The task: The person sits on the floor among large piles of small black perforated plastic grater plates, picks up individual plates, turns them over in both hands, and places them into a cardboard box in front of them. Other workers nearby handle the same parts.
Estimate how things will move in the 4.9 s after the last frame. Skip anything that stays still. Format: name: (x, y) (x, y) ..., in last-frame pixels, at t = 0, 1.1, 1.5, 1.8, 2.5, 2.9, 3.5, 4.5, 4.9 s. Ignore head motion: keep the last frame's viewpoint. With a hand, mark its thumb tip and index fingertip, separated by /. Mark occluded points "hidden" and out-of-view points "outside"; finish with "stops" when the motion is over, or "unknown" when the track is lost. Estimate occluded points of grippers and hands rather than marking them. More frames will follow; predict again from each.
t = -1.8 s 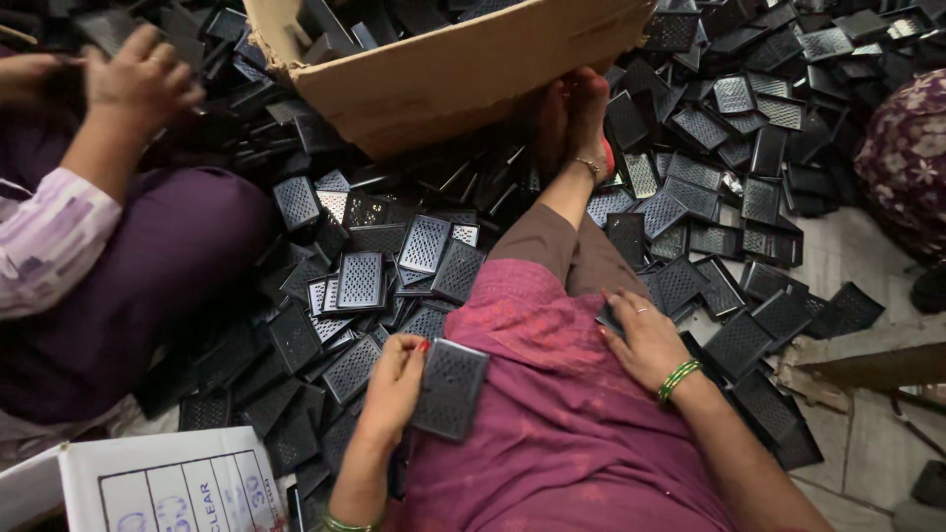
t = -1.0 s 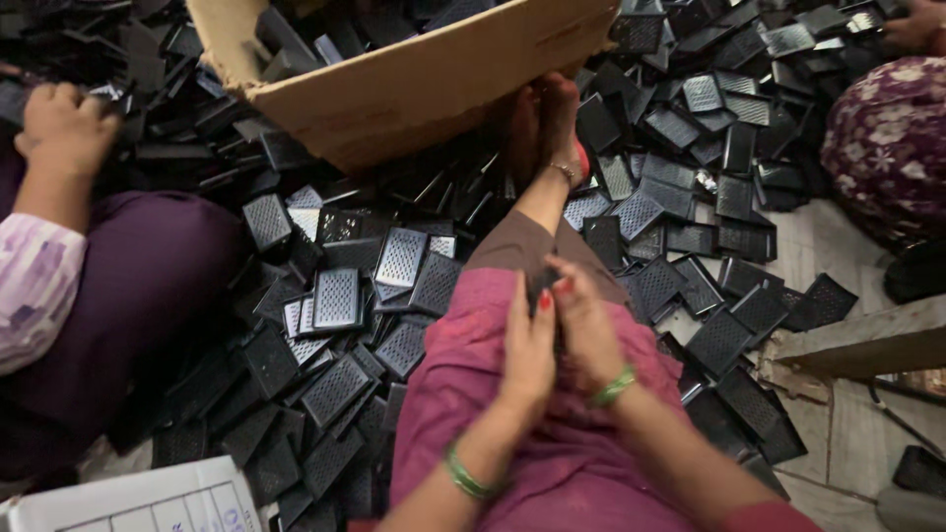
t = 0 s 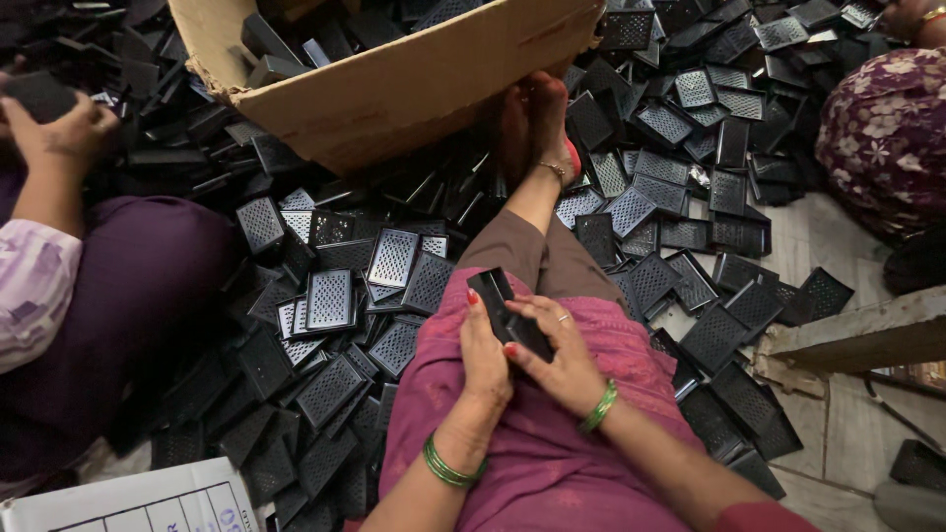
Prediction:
black perforated plastic plate: (491, 303) (523, 309) (535, 314) (547, 321) hidden hidden hidden hidden hidden
black perforated plastic plate: (520, 322) (529, 307) (544, 311) (556, 321) hidden hidden hidden hidden hidden
black perforated plastic plate: hidden hidden hidden hidden hidden (760, 315) (761, 337) (579, 369) (577, 316)
left hand: (468, 299)/(503, 297) (522, 312)/(528, 295) (547, 316)/(537, 306) (549, 317)/(529, 321) (361, 57)/(348, 67) (241, 166)/(189, 142) (278, 192)/(267, 177) (315, 208)/(267, 181) (365, 274)/(368, 261)
right hand: (511, 350)/(515, 306) (543, 293)/(532, 273) (556, 285)/(544, 290) (581, 276)/(566, 288) (546, 315)/(544, 293) (726, 325)/(770, 317) (738, 337)/(766, 321) (577, 401)/(564, 331) (568, 324)/(573, 259)

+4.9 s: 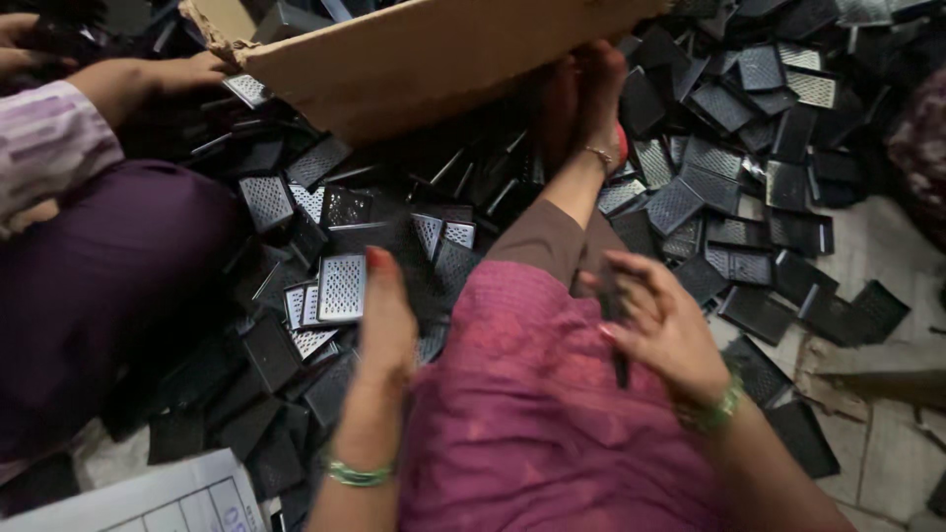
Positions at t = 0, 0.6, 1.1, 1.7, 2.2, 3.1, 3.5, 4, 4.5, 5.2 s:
black perforated plastic plate: (613, 322) (554, 314) (563, 312) (578, 294) (559, 291) hidden hidden hidden hidden hidden
black perforated plastic plate: (402, 263) (534, 306) (548, 307) (570, 294) (559, 291) hidden hidden hidden hidden hidden
black perforated plastic plate: hidden hidden hidden hidden hidden hidden (703, 338) (679, 244) (547, 310) (545, 317)
left hand: (380, 259)/(381, 241) (516, 310)/(541, 274) (531, 319)/(533, 261) (580, 315)/(553, 289) (551, 289)/(535, 296) (563, 306)/(552, 305) (562, 308)/(549, 306) (564, 289)/(556, 287) (519, 273)/(546, 276) (519, 264)/(558, 266)
right hand: (605, 333)/(612, 257) (544, 332)/(562, 255) (554, 336)/(566, 257) (603, 268)/(593, 280) (577, 300)/(577, 282) (715, 372)/(761, 313) (705, 367)/(696, 324) (662, 291)/(669, 275) (645, 322)/(665, 279) (656, 276)/(648, 268)

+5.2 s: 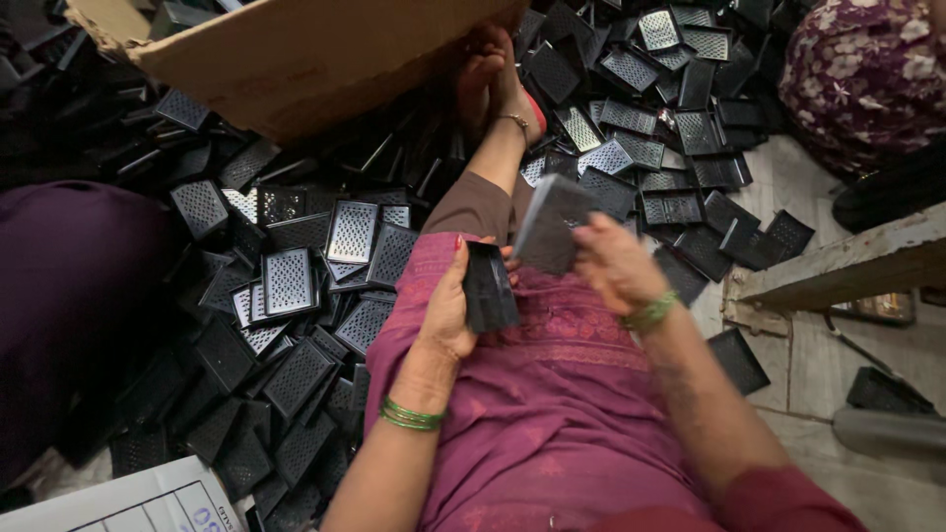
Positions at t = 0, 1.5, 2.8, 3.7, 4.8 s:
black perforated plastic plate: (489, 287) (482, 275) outside hidden hidden
black perforated plastic plate: (553, 225) (493, 275) outside hidden hidden
black perforated plastic plate: (583, 230) (583, 230) (583, 230) (615, 214) (496, 234)
left hand: (458, 241)/(495, 238) (495, 273)/(472, 220) outside (506, 201)/(494, 191) (471, 197)/(495, 197)
right hand: (589, 236)/(582, 230) (499, 292)/(500, 237) (544, 233)/(520, 245) (613, 217)/(627, 214) (664, 222)/(671, 209)

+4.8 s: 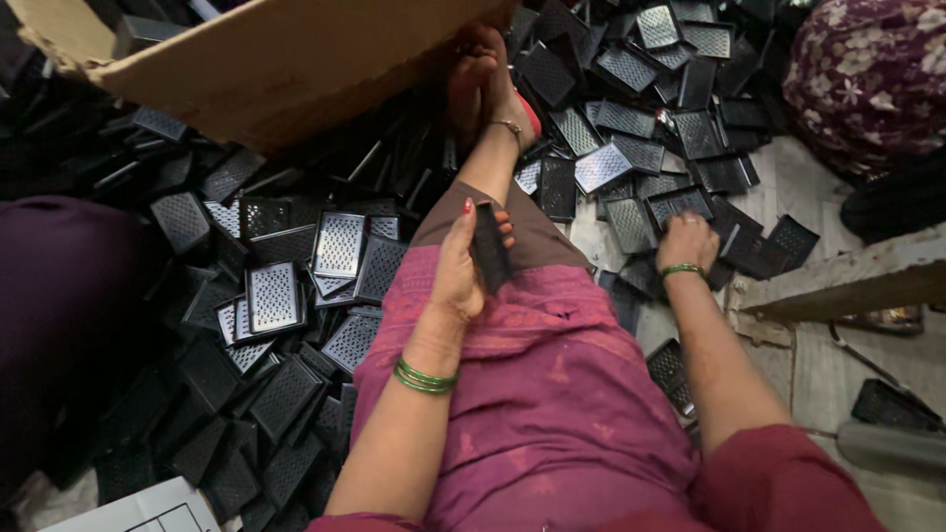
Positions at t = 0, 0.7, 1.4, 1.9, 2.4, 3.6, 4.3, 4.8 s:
black perforated plastic plate: (489, 247) (525, 250) (513, 251) (513, 229) (510, 236) (497, 243) (504, 238) (499, 234)
black perforated plastic plate: (678, 208) (539, 246) (530, 250) (523, 229) (518, 236) (497, 242) (504, 238) (504, 237)
left hand: (463, 206)/(489, 205) (511, 224)/(515, 208) (516, 228)/(509, 203) (524, 242)/(502, 199) (524, 257)/(507, 214) (499, 207)/(466, 212) (466, 196)/(497, 212) (502, 211)/(494, 193)
right hand: (665, 225)/(672, 212) (535, 222)/(561, 203) (537, 233)/(524, 212) (527, 252)/(529, 199) (519, 273)/(525, 209) (521, 264)/(520, 232) (534, 255)/(510, 264) (509, 278)/(513, 244)

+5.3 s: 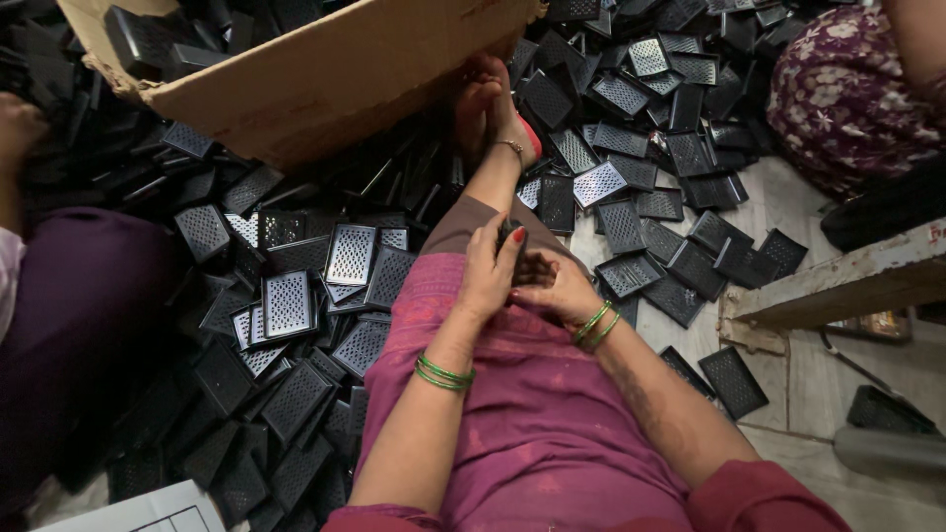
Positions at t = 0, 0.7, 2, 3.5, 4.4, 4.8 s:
black perforated plastic plate: hidden hidden (522, 251) (448, 272) (264, 334) (267, 333)
left hand: (518, 235)/(503, 212) (477, 218)/(493, 215) (489, 229)/(475, 231) (408, 237)/(456, 247) (197, 335)/(264, 289) (191, 337)/(258, 282)
right hand: (518, 295)/(513, 261) (508, 276)/(519, 239) (543, 246)/(541, 255) (458, 320)/(445, 284) (434, 371)/(419, 326) (437, 370)/(422, 325)

